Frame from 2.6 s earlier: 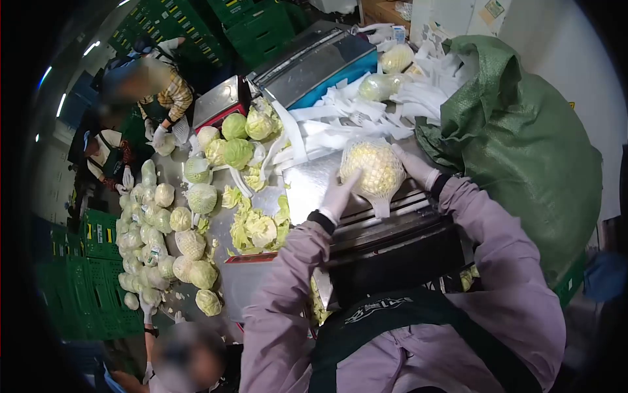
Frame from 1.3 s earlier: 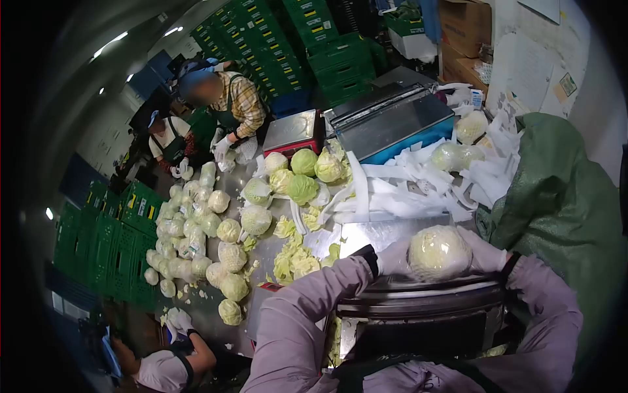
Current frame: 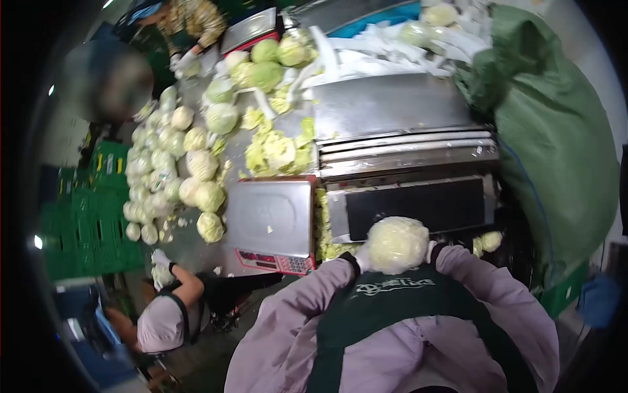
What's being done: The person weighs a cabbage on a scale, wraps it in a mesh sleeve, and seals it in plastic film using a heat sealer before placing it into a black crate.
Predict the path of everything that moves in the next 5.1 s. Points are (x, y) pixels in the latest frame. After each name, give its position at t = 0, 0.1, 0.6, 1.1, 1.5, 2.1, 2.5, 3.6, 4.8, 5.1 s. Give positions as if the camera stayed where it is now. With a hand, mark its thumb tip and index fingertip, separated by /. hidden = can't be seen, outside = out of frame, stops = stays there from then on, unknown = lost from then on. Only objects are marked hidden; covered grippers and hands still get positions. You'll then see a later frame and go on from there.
pale cabbage in mesh sleeve: (397, 245) (401, 244) (407, 247) (402, 31) (412, 45) (412, 52) stops
light green cabbage: (209, 196) (209, 196) (209, 196) (209, 196) (205, 191) (210, 195) (245, 228) (244, 248) (418, 107) (422, 104)
white foam sleeve strip: hidden hidden hidden hidden hidden (337, 29) (384, 9) hidden hidden hidden
left hand: (386, 248)/(392, 248) (391, 248)/(395, 244) (356, 227)/(377, 202) (202, 192)/(190, 198) (216, 186)/(189, 194) (208, 195)/(195, 193) (259, 236)/(226, 222) (284, 266)/(245, 270) (424, 114)/(393, 77) (428, 111)/(408, 80)
right hand: (407, 246)/(410, 244) (397, 242)/(398, 237) (442, 209)/(402, 214) (417, 15)/(411, 25) (406, 38)/(423, 26) (339, 17)/(339, 15) outside (405, 63)/(396, 54) (427, 109)/(425, 95) (431, 127)/(438, 112)

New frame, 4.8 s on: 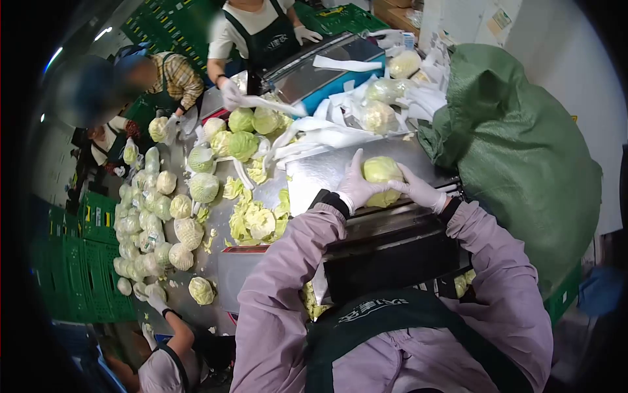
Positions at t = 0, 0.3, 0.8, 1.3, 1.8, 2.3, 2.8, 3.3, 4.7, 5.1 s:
light green cabbage: (381, 181) (385, 177) (385, 176) (385, 176) (383, 167) (393, 248) (383, 277) (386, 293) (481, 302) (473, 309)
clear plastic film sheet: hidden hidden (389, 209) (395, 216) (382, 177) (392, 249) (382, 277) (387, 294) (475, 303) (472, 310)
left hand: (387, 187)/(357, 153) (390, 185)/(371, 153) (344, 233)/(359, 225) (324, 211)/(335, 196) (373, 189)/(370, 151) (381, 270)/(387, 266) (343, 290)/(355, 291) (335, 299)/(335, 310) (464, 304)/(453, 293) (431, 303)/(425, 298)
right hand: (389, 183)/(388, 164) (395, 197)/(402, 179) (435, 209)/(424, 211) (459, 185)/(449, 186) (396, 178)/(387, 144) (421, 256)/(398, 254) (427, 283)/(414, 282) (441, 294)/(438, 298) (490, 301)/(479, 290) (472, 300)/(480, 310)

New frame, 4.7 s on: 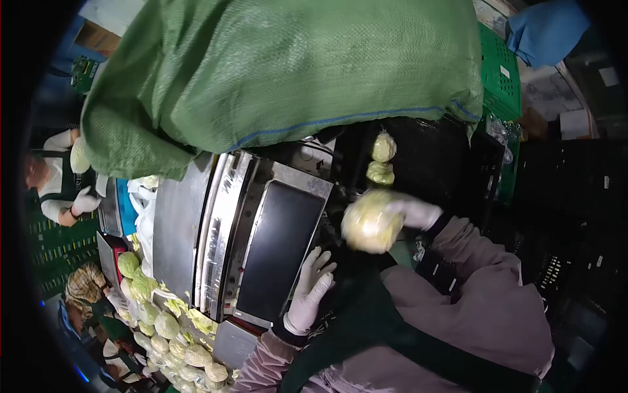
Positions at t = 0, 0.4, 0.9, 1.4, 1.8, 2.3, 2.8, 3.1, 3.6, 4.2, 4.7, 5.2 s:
light green cabbage: (372, 222) (414, 181) hidden hidden hidden hidden hidden hidden hidden hidden hidden hidden
small leafy green cabbage: (235, 380) (235, 380) (235, 380) (242, 374) (236, 370) (185, 314) (170, 293) stops
pale yellow-green cabbage: (177, 348) (177, 348) (177, 348) (177, 348) (177, 348) (177, 348) (178, 345) (175, 361) (209, 376) (230, 377) (232, 380) (199, 356)
clear plastic film sheet: (372, 222) (415, 182) hidden hidden hidden hidden hidden hidden hidden hidden hidden hidden
left hand: (325, 275)/(322, 252) (314, 278)/(314, 268) (245, 337)/(239, 329) (238, 377)/(247, 387) (227, 373)/(227, 370) (179, 334)/(176, 332) (171, 342)/(176, 348) (174, 363)/(174, 359) (216, 378)/(210, 376) (249, 370)/(236, 382) outside (204, 359)/(191, 361)
right hand: (388, 206)/(368, 199) (404, 175)/(425, 172) (392, 166)/(399, 157) (338, 173)/(337, 151) (266, 229)/(251, 211) (200, 319)/(184, 308) (196, 344)/(193, 339) (175, 341)/(161, 330) (164, 325)/(157, 311) (215, 370)/(211, 363) (152, 337)/(143, 311) (181, 319)/(180, 309)

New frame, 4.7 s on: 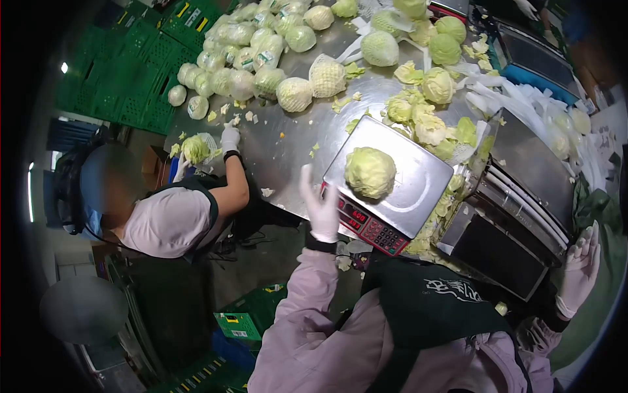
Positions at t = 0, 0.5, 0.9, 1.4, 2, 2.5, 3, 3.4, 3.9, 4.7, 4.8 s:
pale yellow-green cabbage: (370, 173) (456, 156) (559, 184) (552, 183) (552, 183) (555, 181) (534, 267) (510, 270) (506, 278) (509, 331) (510, 336)
clear plastic film sheet: hidden hidden hidden (544, 213) (563, 173) (557, 184) (542, 265) (515, 271) (511, 282) (515, 332) (515, 337)
left hand: (336, 185)/(307, 168) (468, 176)/(445, 132) (560, 204)/(568, 165) (509, 195)/(526, 204) (542, 142)/(554, 128) (548, 194)/(556, 161) (533, 288)/(534, 271) (497, 266)/(493, 262) (481, 237)/(481, 251) (538, 314)/(543, 303) (542, 328)/(552, 318)
right hand: (596, 248)/(593, 224) (570, 245)/(564, 232) (569, 200)/(567, 188) (561, 241)/(556, 236) (580, 178)/(584, 158) (560, 197)/(566, 167) (542, 295)/(534, 270) (522, 292)/(515, 283) (534, 311)/(530, 313) (518, 295)/(515, 291) (524, 282)/(521, 277)

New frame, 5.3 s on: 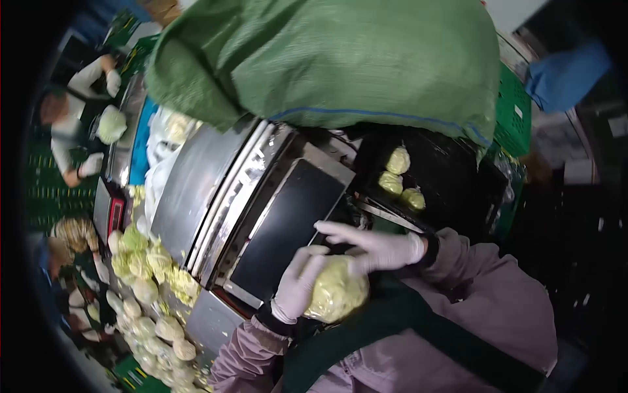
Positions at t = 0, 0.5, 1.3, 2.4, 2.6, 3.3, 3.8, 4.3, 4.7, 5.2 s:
pale yellow-green cabbage: (334, 288) (423, 177) hidden hidden hidden hidden hidden hidden hidden hidden
large cream-white cabbage: (169, 328) (169, 328) (169, 328) (166, 329) (167, 325) (181, 354) (220, 367) (241, 349) (226, 351) (225, 352)
white foam mesh net: (169, 328) (169, 328) (169, 328) (166, 327) (166, 323) (183, 347) (222, 358) (233, 355) (222, 351) (172, 357)
clear plastic film sheet: (334, 288) (424, 176) hidden hidden hidden hidden hidden hidden hidden hidden
left hand: (328, 266)/(332, 250) (346, 232)/(334, 217) (302, 279)/(301, 272) (162, 324)/(155, 337) (161, 322)/(155, 331) (188, 383)/(175, 363) (212, 387)/(207, 362) (224, 362)/(220, 346) (213, 370)/(208, 352) (216, 378)/(209, 356)
right hand: (346, 271)/(324, 225) (429, 166)/(430, 170) (416, 164)/(421, 166) (402, 177)/(410, 162) (372, 207)/(372, 190) (181, 370)/(164, 350) (205, 379)/(190, 369) (187, 386)/(187, 384) (176, 385)/(179, 382) (166, 387)/(160, 379)

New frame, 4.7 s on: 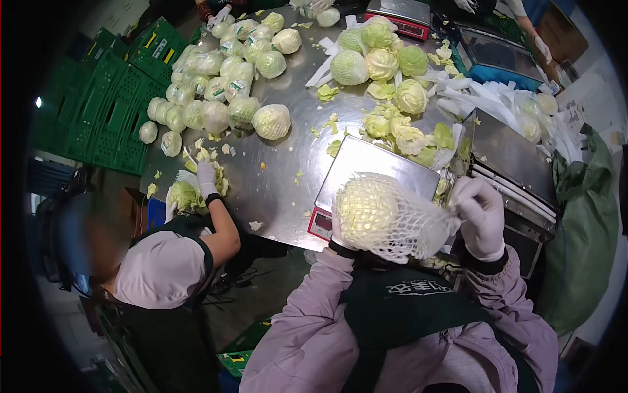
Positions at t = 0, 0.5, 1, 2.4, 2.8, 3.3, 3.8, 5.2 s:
large cream-white cabbage: (366, 212) (363, 211) (373, 222) (390, 243) (396, 237) (389, 213) (391, 205) (402, 195)
white foam mesh net: (397, 218) (440, 163) (417, 141) stops
left hand: (346, 203)/(372, 191) (325, 206)/(364, 192) (337, 216)/(368, 201) (386, 221)/(402, 217) (384, 217)/(398, 211) (375, 209)/(379, 189) (383, 210)/(370, 183) (277, 100)/(271, 109)
right hand: (459, 193)/(456, 196) (471, 178)/(466, 159) (406, 211)/(393, 196) (407, 257)/(405, 249) (428, 231)/(426, 230) (442, 246)/(444, 242) (414, 223)/(421, 188) (419, 223)/(447, 185)

